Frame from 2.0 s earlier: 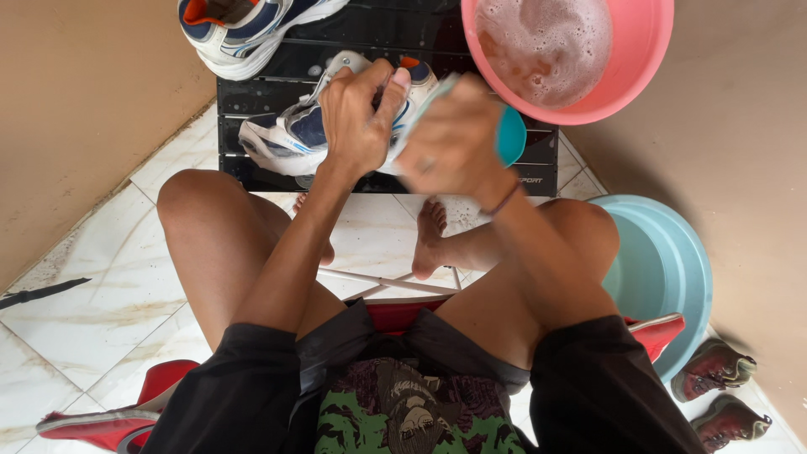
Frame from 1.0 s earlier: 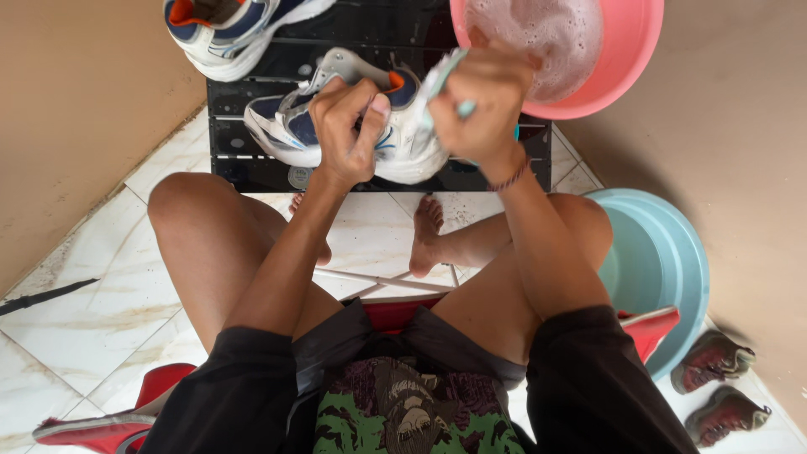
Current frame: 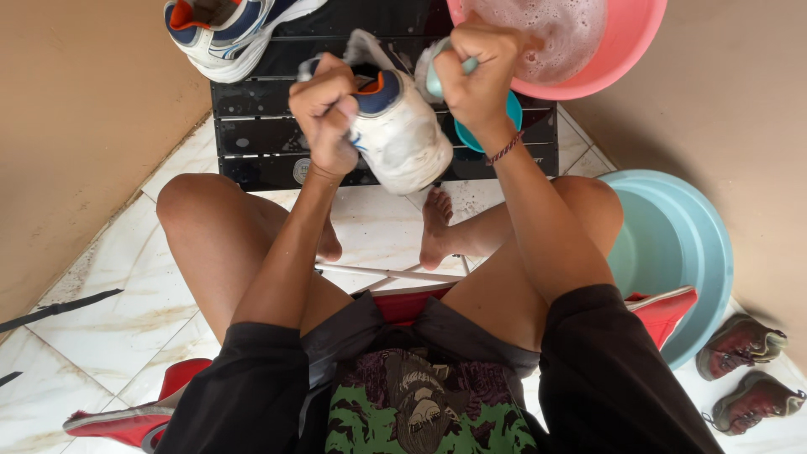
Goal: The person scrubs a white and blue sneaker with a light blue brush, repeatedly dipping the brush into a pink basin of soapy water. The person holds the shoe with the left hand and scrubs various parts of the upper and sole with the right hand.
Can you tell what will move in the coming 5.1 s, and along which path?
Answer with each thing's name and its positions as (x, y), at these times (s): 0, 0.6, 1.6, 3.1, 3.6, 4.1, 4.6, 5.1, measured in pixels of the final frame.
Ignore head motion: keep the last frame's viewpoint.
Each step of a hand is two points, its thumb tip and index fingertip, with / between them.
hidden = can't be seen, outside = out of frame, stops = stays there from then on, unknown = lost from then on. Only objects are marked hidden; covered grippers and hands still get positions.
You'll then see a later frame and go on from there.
white and blue sneaker: (385, 116) (376, 122) (376, 107) (398, 98) (385, 85) (387, 76) stops
light blue scrub brush: (441, 71) (415, 112) (436, 76) (449, 71) (420, 104) (387, 130) (393, 132) (394, 130)
left hand: (349, 96)/(342, 115) (342, 93)/(339, 112) (316, 78)/(318, 106) (365, 72)/(341, 115) (334, 69)/(309, 103) (330, 73)/(302, 105) (335, 72)/(309, 104) (331, 72)/(313, 108)
right hand: (455, 49)/(484, 71) (421, 113)/(447, 134) (433, 30)/(464, 70) (446, 19)/(464, 56) (406, 99)/(422, 123) (366, 157)/(386, 185) (363, 160)/(379, 190) (364, 157)/(373, 183)

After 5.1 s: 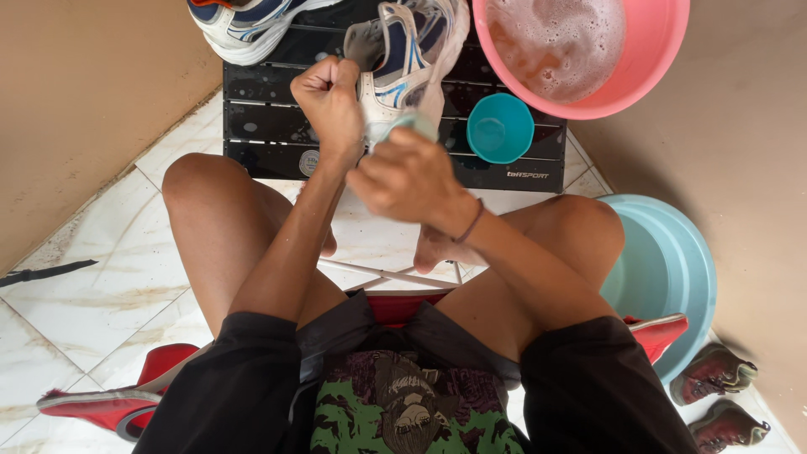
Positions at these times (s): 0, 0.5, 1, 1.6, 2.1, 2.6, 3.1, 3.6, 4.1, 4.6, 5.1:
white and blue sneaker: (406, 71) (399, 71) (383, 77) (383, 80) (380, 75) (394, 79) (404, 75) (397, 73) (391, 80) (396, 83) (406, 94)
light blue scrub brush: (411, 131) (401, 135) (418, 96) (418, 118) (420, 116) (453, 88) (429, 136) (410, 143) (420, 116) (428, 81) (421, 94)
left hand: (351, 66)/(330, 100) (348, 73)/(324, 104) (328, 74)/(314, 100) (323, 77)/(299, 101) (317, 73)/(304, 97) (339, 76)/(315, 104) (354, 83)/(330, 110) (346, 79)/(319, 106) (345, 79)/(320, 107) (350, 79)/(323, 106) (374, 89)/(353, 117)
right hand: (378, 155)/(384, 182) (381, 156)/(387, 186) (410, 93)/(425, 117) (407, 119)/(427, 138) (405, 117)/(422, 147) (438, 96)/(451, 120) (418, 133)/(435, 159) (405, 133)/(415, 159) (407, 107)/(424, 129) (427, 68)/(439, 92) (400, 74)/(419, 72)

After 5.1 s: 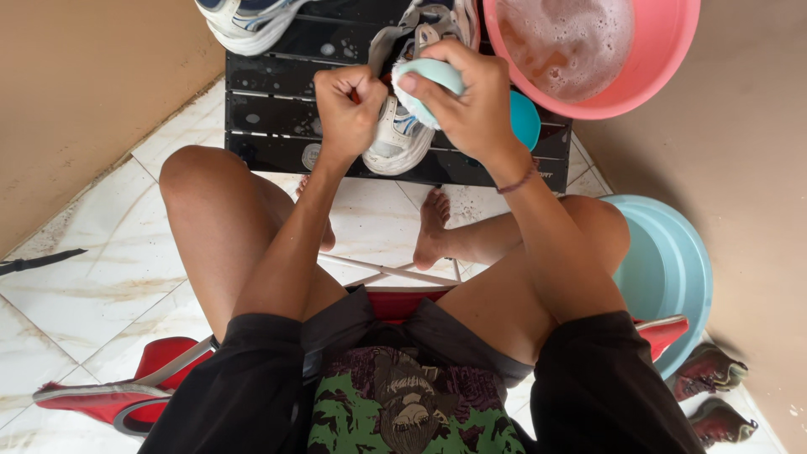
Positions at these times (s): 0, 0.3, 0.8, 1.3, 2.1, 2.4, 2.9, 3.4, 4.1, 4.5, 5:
white and blue sneaker: (410, 88) (406, 86) (426, 58) (414, 84) (410, 72) (395, 75) (395, 84) (387, 84) (388, 94) stops
light blue scrub brush: (426, 88) (421, 73) (407, 98) (429, 64) (479, 40) (427, 69) (406, 81) (399, 76) (410, 56) (425, 49) (421, 34)
left hand: (377, 82)/(356, 110) (376, 87)/(353, 116) (378, 82)/(353, 114) (396, 104)/(375, 129) (425, 110)/(401, 103) (406, 113)/(396, 111) (397, 101)/(407, 100) (384, 95)/(403, 85) (387, 105)/(393, 101) (386, 99)/(393, 83) (371, 88)/(377, 74)
right hand: (405, 67)/(424, 66) (408, 56)/(419, 61) (400, 59)/(414, 71) (413, 29)/(439, 58) outside/(484, 15) (429, 21)/(433, 53) (414, 28)/(410, 49) (406, 41)/(411, 56) (413, 30)/(431, 46) (427, 21)/(432, 30) (411, 18)/(419, 8)

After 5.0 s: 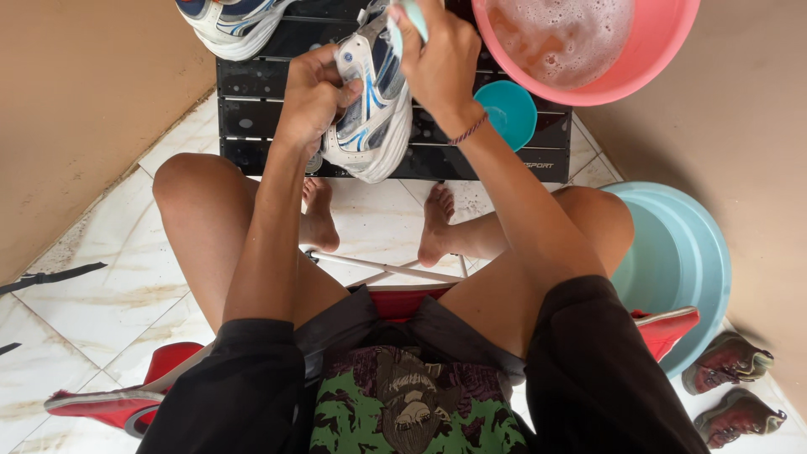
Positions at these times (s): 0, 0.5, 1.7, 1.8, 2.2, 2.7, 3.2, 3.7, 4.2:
white and blue sneaker: (378, 91) (379, 85) (378, 71) (379, 74) (374, 68) (377, 78) (375, 82) (372, 84) (369, 81)
light blue scrub brush: (406, 25) (416, 14) (388, 148) (374, 163) (383, 150) (383, 173) (376, 166) (386, 151) (379, 157)
left hand: (362, 84)/(365, 69) (361, 83)/(364, 63) (353, 80)/(356, 68) (354, 80)/(355, 69) (344, 80)/(337, 75) (347, 86)/(335, 77) (346, 88)/(335, 75) (341, 89)/(329, 75) (333, 85)/(328, 72)
right hand: (394, 10)/outside (398, 2)/outside (368, 157)/(367, 171) (354, 195)/(372, 206) (364, 158)/(373, 175) (368, 175)/(388, 192) (369, 185)/(385, 204) (371, 179)/(392, 198) (364, 165)/(384, 184)

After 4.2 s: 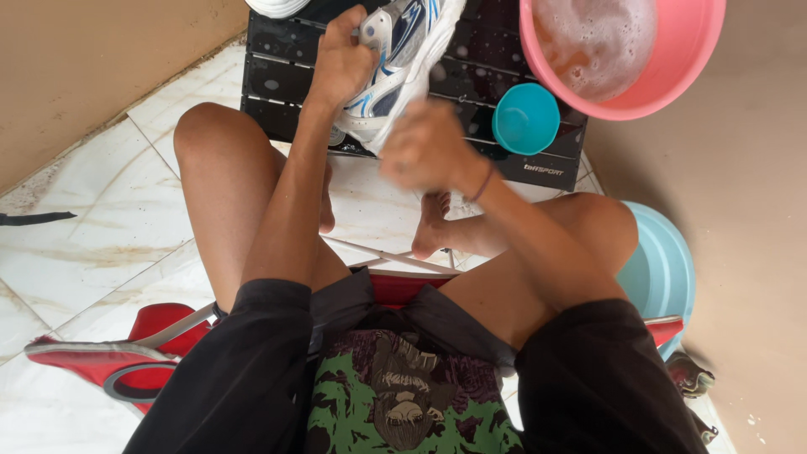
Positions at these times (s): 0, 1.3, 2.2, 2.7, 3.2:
light blue scrub brush: (406, 136) (420, 128) (409, 112) (421, 98) (433, 83)
left hand: (364, 60)/(362, 44) (367, 55)/(361, 46) (368, 57)/(363, 48) (371, 63)/(379, 44) (366, 60)/(375, 47)
right hand: (390, 143)/(407, 165) (414, 127)/(430, 147) (403, 123)/(419, 142) unknown

